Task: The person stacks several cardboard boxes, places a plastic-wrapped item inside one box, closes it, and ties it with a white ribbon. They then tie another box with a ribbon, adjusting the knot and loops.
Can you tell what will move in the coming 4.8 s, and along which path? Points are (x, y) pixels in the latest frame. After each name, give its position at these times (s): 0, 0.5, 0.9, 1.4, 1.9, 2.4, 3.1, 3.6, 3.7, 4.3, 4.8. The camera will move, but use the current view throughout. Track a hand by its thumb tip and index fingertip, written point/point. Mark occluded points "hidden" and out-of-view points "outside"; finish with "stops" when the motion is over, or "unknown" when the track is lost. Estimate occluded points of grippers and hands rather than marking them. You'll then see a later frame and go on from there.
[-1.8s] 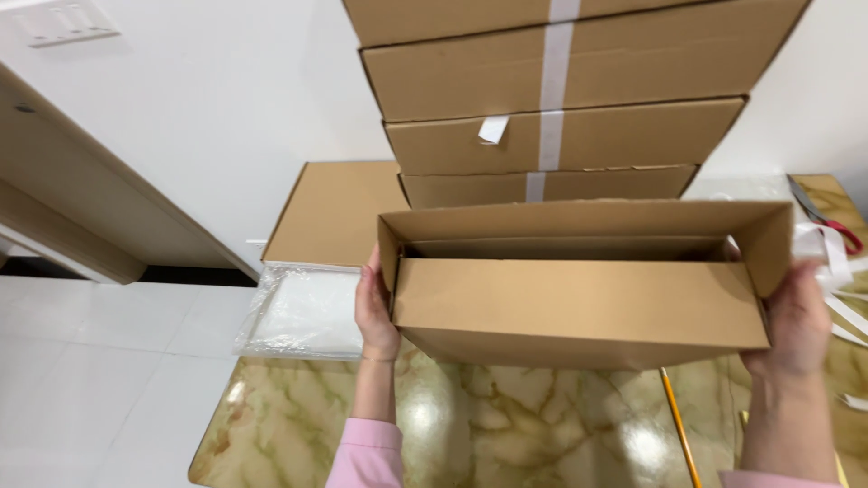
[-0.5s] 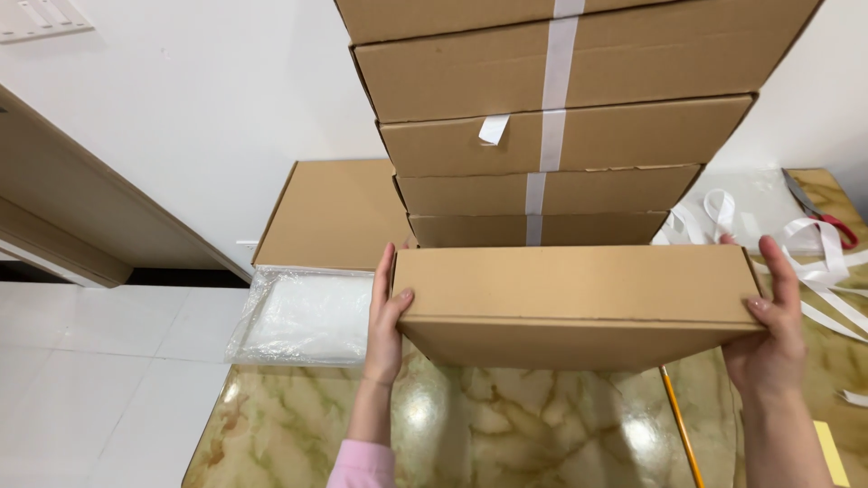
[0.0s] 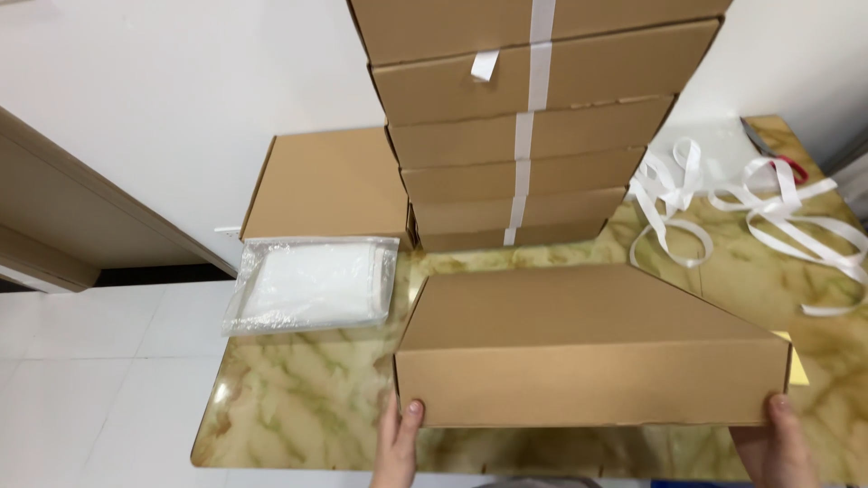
flat brown cardboard box: (586, 352) (539, 372) (541, 359) stops
long white ribbon: (667, 197) (667, 197) (667, 197) (667, 197) (664, 199) (707, 270) (649, 343) (509, 394) (485, 399) (467, 377) (503, 354)
left hand: (414, 402)/(407, 370) (430, 473)/(413, 439) (442, 475)/(402, 438) (589, 378)/(595, 364) (669, 333)/(667, 304) (685, 318)/(673, 325) (576, 392)/(572, 408) (327, 438)/(331, 449) (255, 436)/(260, 447) (178, 386)/(159, 401) (225, 316)/(193, 297)
right hand: (773, 394)/(744, 358) (665, 479)/(658, 473) outside (712, 320)/(708, 309) (672, 288)/(669, 292) (863, 309)/(849, 306) (599, 415)/(579, 372) (677, 362)/(682, 372) (701, 366)/(705, 380) (730, 354)/(741, 366) (714, 347)/(720, 358)

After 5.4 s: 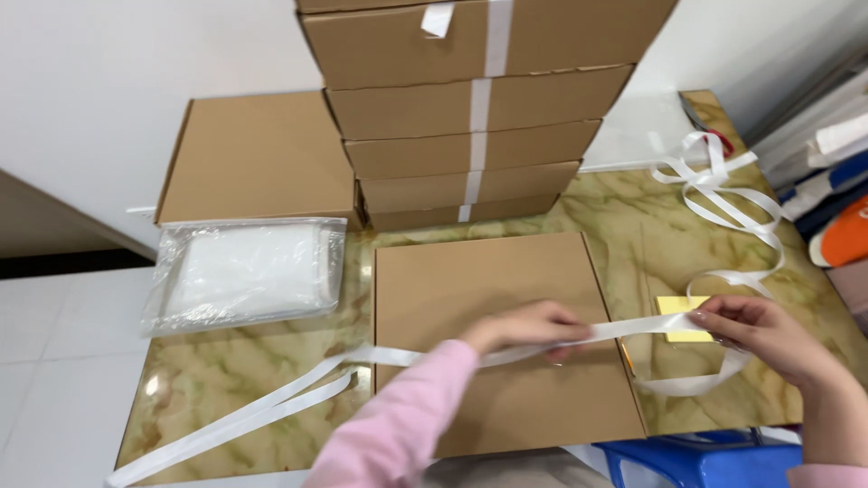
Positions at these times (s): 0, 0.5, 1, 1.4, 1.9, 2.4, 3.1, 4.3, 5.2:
flat brown cardboard box: (499, 342) (499, 342) (509, 343) (505, 346) (520, 326) (526, 271) (493, 330) stops
long white ribbon: (522, 350) (501, 328) (501, 332) (498, 329) (515, 317) (522, 317) (348, 400) (613, 274) (337, 328)
left hand: (590, 328)/(579, 352) (367, 338)/(365, 346) (377, 347)/(382, 352) (374, 352)/(376, 357) (373, 335)/(371, 340) (345, 290)/(342, 289) (355, 341)/(362, 347) (352, 389)/(343, 397) (325, 293)/(349, 310)
right hand: (691, 317)/(691, 329) (626, 318)/(630, 326) (617, 332)/(613, 327) (607, 341)/(609, 332) (635, 330)/(633, 317) (691, 222)/(683, 213) (610, 291)/(593, 284) (603, 304)/(611, 307) (630, 233)/(621, 220)

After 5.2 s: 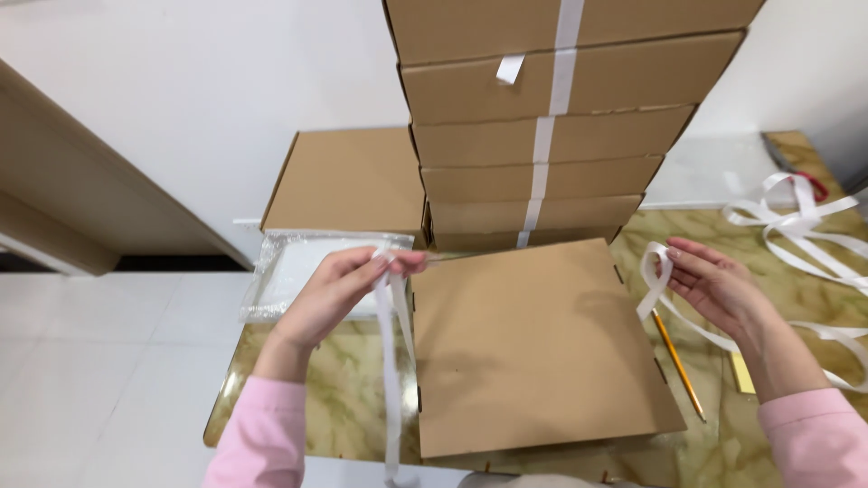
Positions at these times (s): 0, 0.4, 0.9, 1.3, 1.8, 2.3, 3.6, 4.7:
long white ribbon: (393, 305) (457, 270) (542, 122) outside outside hidden hidden hidden
left hand: (389, 260)/(405, 279) (481, 199)/(503, 223) outside outside unknown
right hand: (674, 257)/(667, 244) (674, 218)/(662, 193) outside outside unknown

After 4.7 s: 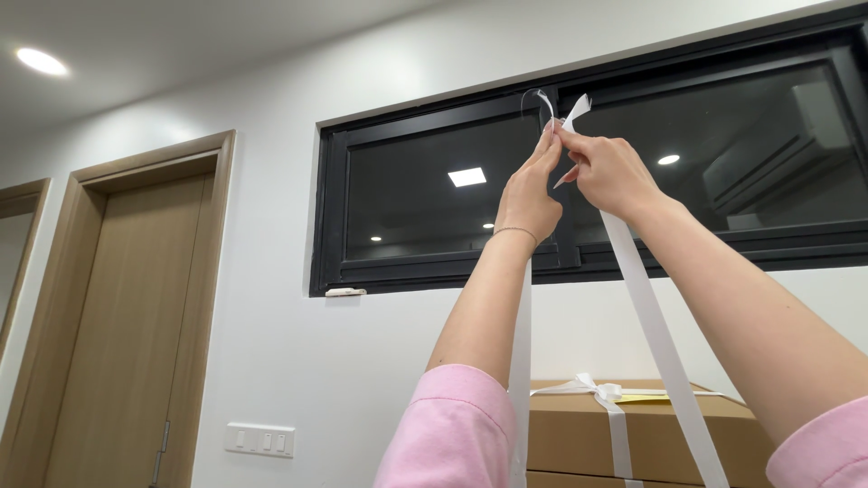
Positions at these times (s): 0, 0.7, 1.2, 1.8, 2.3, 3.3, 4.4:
long white ribbon: (610, 230) (599, 304) outside outside outside outside outside
left hand: (539, 207)/(559, 133) (566, 230)/(565, 234) outside outside outside outside outside
right hand: (576, 155)/(551, 132) (601, 218)/(612, 211) outside outside unknown

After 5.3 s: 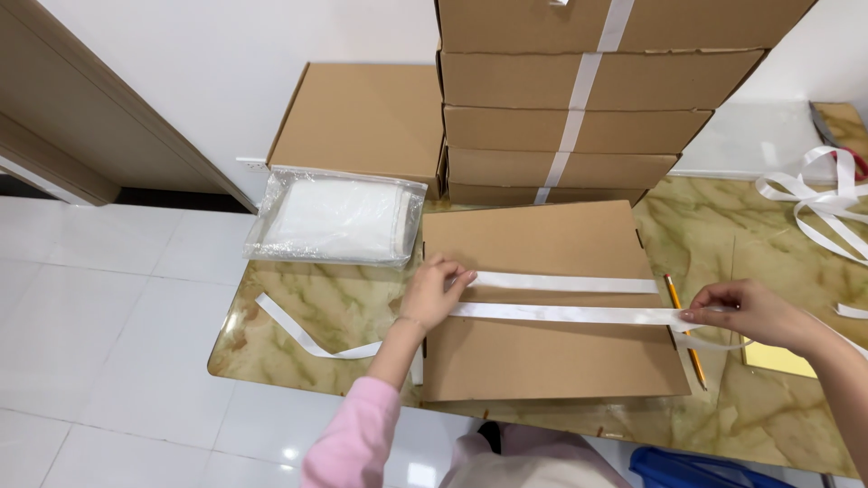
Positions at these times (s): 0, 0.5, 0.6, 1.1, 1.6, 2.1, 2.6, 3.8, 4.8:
flat brown cardboard box: (545, 304) (545, 304) (545, 304) (545, 304) (545, 304) (543, 325) (538, 339) (582, 320) (562, 347)
long white ribbon: (556, 301) (555, 285) (556, 285) (540, 295) (533, 299) (531, 320) (530, 334) (563, 325) (544, 333)
left hand: (475, 277)/(468, 284) (501, 371)/(506, 376) (521, 381)/(528, 389) (545, 397)/(553, 404) (554, 425)/(552, 422) (491, 438)/(484, 422) (477, 445)/(482, 430) (461, 433)/(456, 394) outside
right hand: (683, 313)/(696, 326) (592, 178)/(590, 180) (564, 172)/(564, 174) (512, 186)/(514, 187) (518, 202)/(520, 207) (561, 233)/(549, 234) (577, 267)/(568, 264) unknown

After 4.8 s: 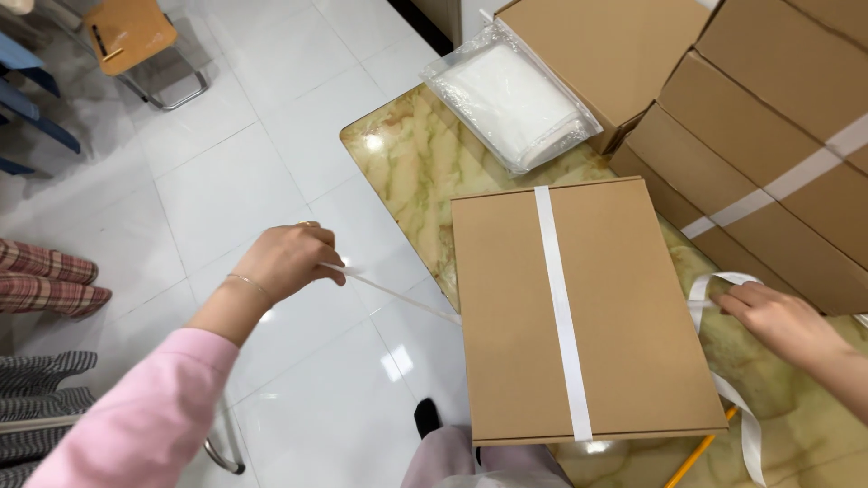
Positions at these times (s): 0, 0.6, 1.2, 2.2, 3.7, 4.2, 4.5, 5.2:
long white ribbon: (563, 312) (551, 317) (548, 240) (486, 201) (549, 291) (550, 301) (554, 306) (557, 306)
left hand: (342, 276)/(334, 276) (446, 103)/(484, 104) (620, 109)/(688, 90) (512, 151)/(550, 186) (516, 301)/(511, 303) (512, 298)/(514, 305) (526, 306)/(525, 308) (547, 294)/(537, 289)

